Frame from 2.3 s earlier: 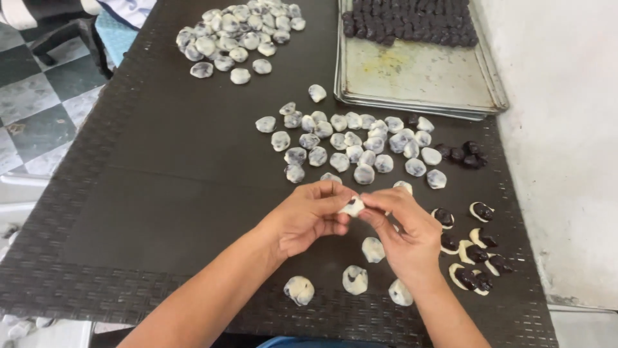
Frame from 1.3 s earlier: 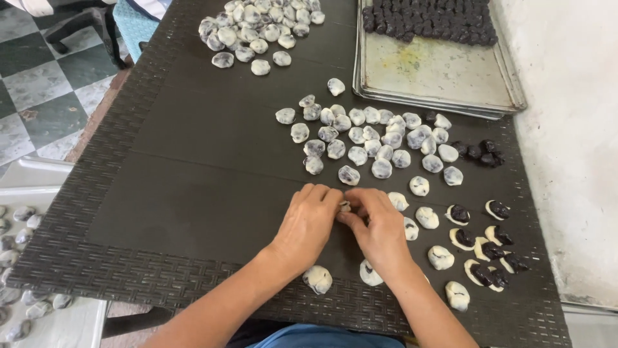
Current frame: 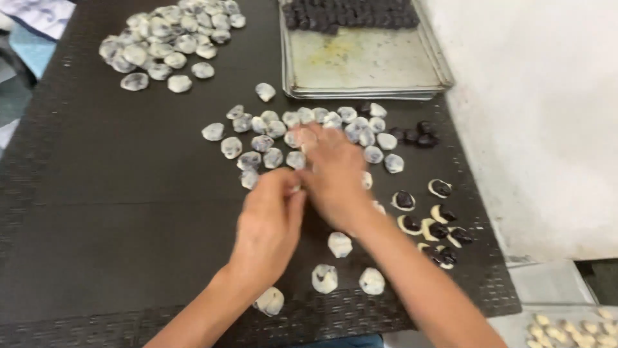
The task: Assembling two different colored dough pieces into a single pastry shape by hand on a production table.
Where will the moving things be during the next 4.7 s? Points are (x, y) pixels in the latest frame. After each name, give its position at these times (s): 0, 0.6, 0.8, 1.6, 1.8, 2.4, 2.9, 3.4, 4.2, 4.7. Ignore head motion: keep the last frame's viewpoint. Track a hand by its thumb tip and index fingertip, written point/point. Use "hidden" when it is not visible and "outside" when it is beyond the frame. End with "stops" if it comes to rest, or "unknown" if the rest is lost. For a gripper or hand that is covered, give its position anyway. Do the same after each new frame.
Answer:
pale dough piece with dark filling: hidden (292, 219) (292, 219) (292, 219) (292, 219) (292, 219) (292, 219) (292, 219) (291, 218) (339, 192)
pale dough piece with dark filling: (403, 200) (415, 203) (420, 204) (339, 207) (289, 223) (263, 243) (243, 258) (265, 245) (297, 226) (297, 226)
pale dough piece with dark filling: (352, 228) (352, 228) (352, 228) (352, 228) (352, 228) (352, 228) (352, 228) (352, 228) (358, 231) (447, 147)
left hand: (301, 191)/(295, 181) (405, 206)/(407, 191) (401, 207)/(409, 196) (343, 203)/(343, 200) (287, 206)/(291, 210) (235, 258)/(243, 222) (236, 261)/(244, 245) (203, 259)/(195, 254) (288, 241)/(289, 228) (446, 160)/(446, 158)
right hand: (295, 173)/(300, 135) (412, 201)/(410, 201) (413, 214)/(415, 199) (340, 209)/(340, 209) (299, 238)/(298, 207) (246, 244)/(246, 251) (249, 246)/(242, 247) (197, 234)/(185, 193) (350, 238)/(356, 233) (445, 163)/(444, 155)

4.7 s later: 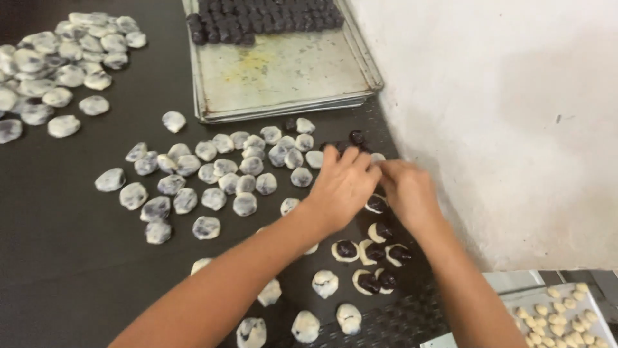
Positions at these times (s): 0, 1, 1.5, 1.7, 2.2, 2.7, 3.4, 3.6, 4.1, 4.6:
pale dough piece with dark filling: (263, 228) (351, 164) stops
pale dough piece with dark filling: (201, 266) (201, 266) (201, 266) (201, 266) (201, 266) (201, 266) (201, 266) (201, 266) (192, 280) (308, 220)
pale dough piece with dark filling: (376, 203) (346, 210) (219, 274) (166, 308) (134, 331) (138, 326) (144, 321) (150, 315) (164, 302) (241, 257)
left hand: (371, 178)/(371, 175) (342, 214)/(344, 210) (211, 265)/(225, 259) (159, 293)/(167, 299) (126, 320)/(134, 321) (111, 339)/(104, 294) outside/(108, 336) outside/(17, 341) (142, 318)/(137, 305) (275, 240)/(275, 229)
right hand: (377, 177)/(375, 167) (345, 220)/(347, 204) (208, 286)/(200, 281) (148, 340)/(128, 329) outside (108, 344)/(113, 339) (118, 334)/(119, 335) (45, 329)/(37, 268) (197, 268)/(199, 253) (310, 225)/(315, 210)

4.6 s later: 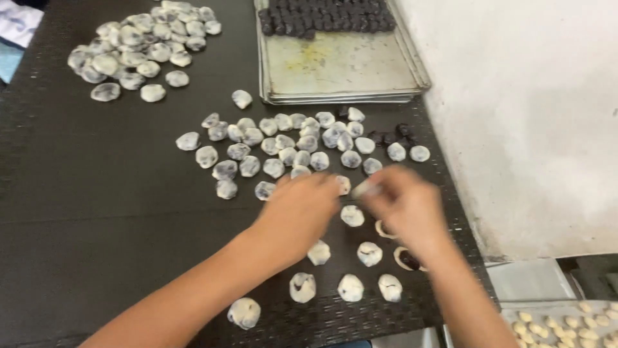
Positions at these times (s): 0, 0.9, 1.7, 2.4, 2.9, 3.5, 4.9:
pale dough piece with dark filling: (363, 190) (426, 170) stops
pale dough piece with dark filling: (295, 220) (394, 177) stops
pale dough piece with dark filling: (422, 218) (422, 218) (422, 221) (314, 217) (235, 263) (224, 260) (230, 258)
left hand: (334, 203)/(334, 193) (443, 201)/(443, 194) (414, 220)/(417, 215) (316, 211)/(318, 209) (225, 252)/(236, 252) (213, 268)/(212, 260) (378, 227)/(380, 224)
right hand: (365, 195)/(370, 182) (445, 203)/(440, 199) (424, 227)/(425, 213) (312, 223)/(313, 223) (229, 273)/(232, 259) (222, 272)/(233, 277) (401, 211)/(398, 210)

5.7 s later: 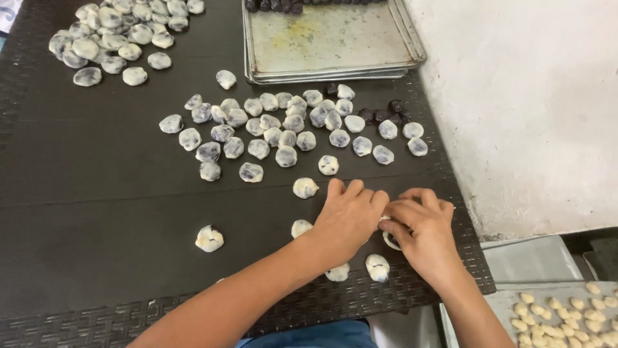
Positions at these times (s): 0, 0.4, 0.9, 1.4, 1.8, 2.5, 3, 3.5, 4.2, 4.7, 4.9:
pale dough piece with dark filling: (384, 220) (380, 201) (387, 200) (382, 196) (379, 193) (377, 193) (362, 195) (346, 196) (346, 196) (346, 196) hidden
pale dough piece with dark filling: (434, 219) (434, 219) (434, 219) (434, 219) (434, 219) (434, 219) (434, 219) (434, 219) (432, 225) (379, 185) (346, 193)
left hand: (371, 227)/(372, 213) (380, 200)/(380, 198) (388, 192)/(387, 195) (368, 194)/(380, 171) (371, 195)/(371, 192) (375, 192)/(371, 194) (359, 176)/(357, 160) (440, 220)/(441, 207) (427, 212)/(435, 217) (389, 194)/(356, 208) (346, 188)/(361, 190)
right hand: (380, 224)/(383, 217) (367, 215)/(377, 192) (392, 206)/(395, 192) (380, 190)/(383, 191) (374, 205)/(387, 191) (380, 189)/(380, 192) (354, 154)/(353, 125) (447, 211)/(442, 201) (434, 231)/(438, 217) (377, 214)/(393, 179) (340, 197)/(342, 189)

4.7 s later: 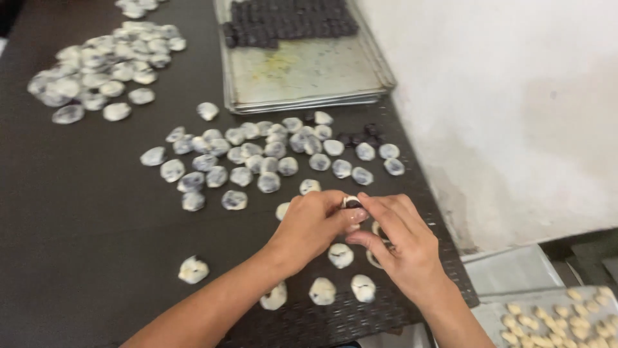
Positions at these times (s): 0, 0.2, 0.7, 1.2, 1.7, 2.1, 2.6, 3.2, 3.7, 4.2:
pale dough piece with dark filling: (352, 204) (315, 216) (273, 220) (260, 229) (250, 227) (244, 226) (250, 232) (247, 233) (246, 235) hidden
left hand: (361, 212)/(330, 228) (316, 210)/(334, 210) (261, 210)/(287, 207) (258, 217)/(264, 221) (241, 229)/(246, 194) (229, 238)/(230, 197) (249, 243)/(237, 228) (234, 240)/(226, 225) (234, 235)/(236, 234) (252, 243)/(255, 236)
right hand: (350, 233)/(362, 199) (311, 218)/(313, 211) (271, 231)/(268, 213) (255, 243)/(253, 215) (239, 241)/(243, 228) (243, 230)/(241, 228) (254, 243)/(256, 230) (259, 234)/(257, 227) (245, 230)/(249, 231) (268, 165)/(273, 149)

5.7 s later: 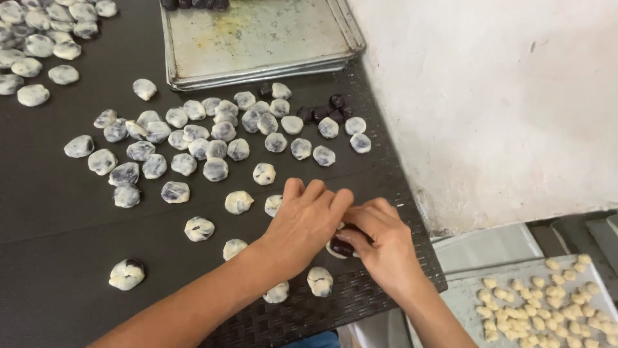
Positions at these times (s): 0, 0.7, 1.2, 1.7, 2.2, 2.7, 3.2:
pale dough piece with dark filling: (342, 226) (370, 195) (371, 207) (354, 211) (352, 216) (354, 208) hidden
left hand: (323, 207)/(335, 212) (366, 185)/(378, 182) (351, 215)/(376, 167) (324, 209)/(339, 212) (338, 209)/(344, 208) (342, 194)/(345, 179) (380, 217)/(367, 199)
right hand: (343, 229)/(340, 221) (381, 204)/(375, 180) (364, 212)/(366, 201) (358, 218)/(364, 221) (358, 213)/(358, 210) (353, 177)/(347, 152) (397, 176)/(395, 143)

